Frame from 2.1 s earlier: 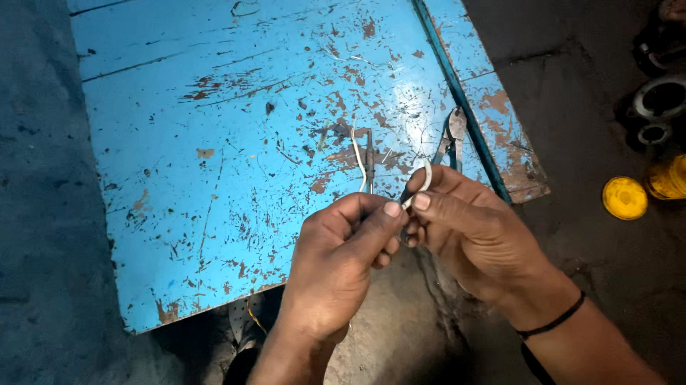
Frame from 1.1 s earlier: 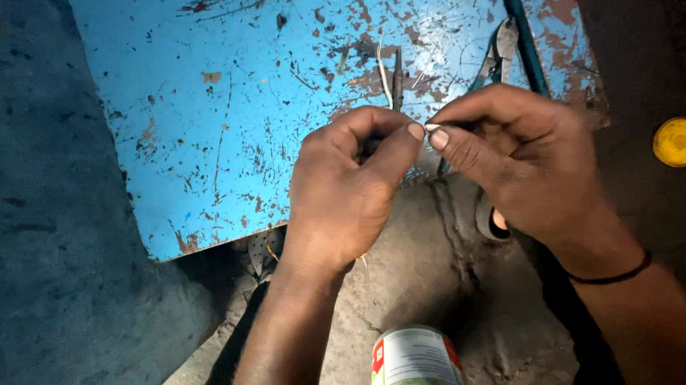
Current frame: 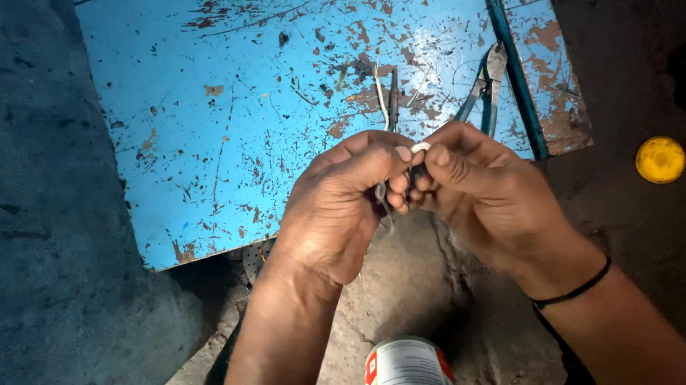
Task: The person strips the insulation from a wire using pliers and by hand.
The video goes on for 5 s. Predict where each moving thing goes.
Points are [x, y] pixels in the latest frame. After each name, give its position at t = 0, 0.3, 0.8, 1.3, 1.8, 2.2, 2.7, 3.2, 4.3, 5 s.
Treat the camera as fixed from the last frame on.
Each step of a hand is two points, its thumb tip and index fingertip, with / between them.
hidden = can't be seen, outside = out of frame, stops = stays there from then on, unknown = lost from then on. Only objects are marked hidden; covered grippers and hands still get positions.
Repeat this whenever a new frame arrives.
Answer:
white insulated wire: [419, 148] [415, 150] [434, 147] [438, 140] [448, 133] [452, 123] [459, 136] [449, 138] [437, 124] hidden
left hand: [396, 157]/[403, 156] [404, 156]/[396, 163] [413, 151]/[420, 148] [420, 149]/[421, 146] [430, 148]/[428, 146] [435, 132]/[430, 122] [449, 143]/[463, 149] [438, 144]/[431, 155] [428, 134]/[423, 138] unknown
right hand: [436, 152]/[422, 159] [427, 159]/[435, 153] [453, 141]/[438, 152] [454, 143]/[451, 144] [462, 135]/[469, 135] [468, 128]/[485, 114] [479, 120]/[451, 148] [467, 134]/[487, 134] [464, 118]/[471, 121] unknown

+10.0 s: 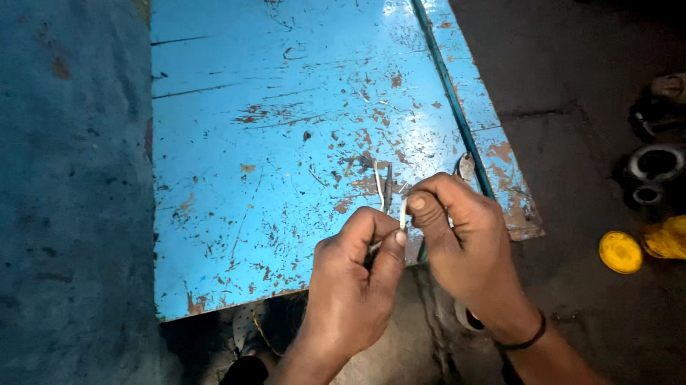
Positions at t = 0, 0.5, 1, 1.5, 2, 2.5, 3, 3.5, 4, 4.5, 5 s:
white insulated wire: [403, 219] [397, 237] [393, 233] [390, 239] [395, 243] [397, 239] [402, 243] [410, 242] [413, 245] stops
left hand: [399, 236]/[394, 244] [394, 239]/[388, 243] [393, 243]/[380, 248] [390, 247]/[384, 239] [390, 250]/[386, 242] [389, 240]/[385, 234] [381, 245]/[393, 232] [381, 252]/[398, 231] [394, 249]/[403, 235] [397, 263]/[400, 251] [398, 246]/[398, 259]
right hand: [414, 199]/[415, 209] [410, 226]/[391, 240] [422, 228]/[422, 193] [404, 240]/[404, 225] [401, 248]/[409, 244] [424, 247]/[420, 232] [419, 268]/[424, 250] [425, 260]/[433, 244] [428, 257]/[433, 246] [417, 257]/[428, 246] [410, 278]/[419, 266]

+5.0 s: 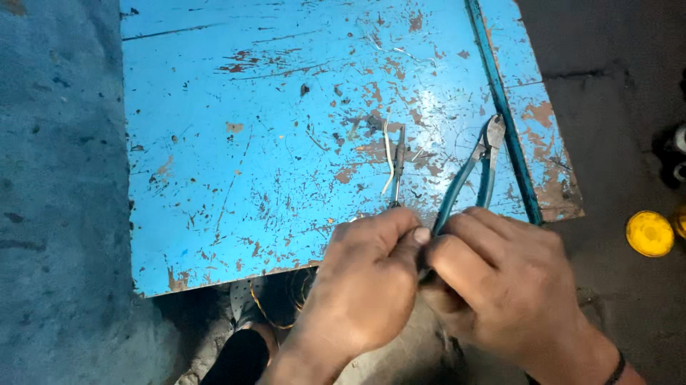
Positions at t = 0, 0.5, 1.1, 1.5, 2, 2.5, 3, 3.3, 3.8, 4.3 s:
white insulated wire: [439, 236] [441, 232] [432, 230] [426, 231] [422, 231] [426, 231] hidden hidden hidden hidden
left hand: [417, 232]/[415, 246] [429, 236]/[428, 241] [423, 234]/[424, 231] [419, 233]/[417, 233] [412, 236]/[413, 224] [413, 232]/[415, 224] [440, 226]/[423, 257] [439, 207]/[420, 270] [428, 189]/[429, 245] [449, 210]/[411, 281]
right hand: [428, 270]/[444, 260] [451, 237]/[466, 224] [443, 247]/[450, 221] [436, 253]/[445, 221] [419, 237]/[438, 222] [423, 233]/[426, 215] [430, 244]/[444, 225] [440, 238]/[454, 235] [427, 219]/[416, 218] [454, 218]/[471, 273]

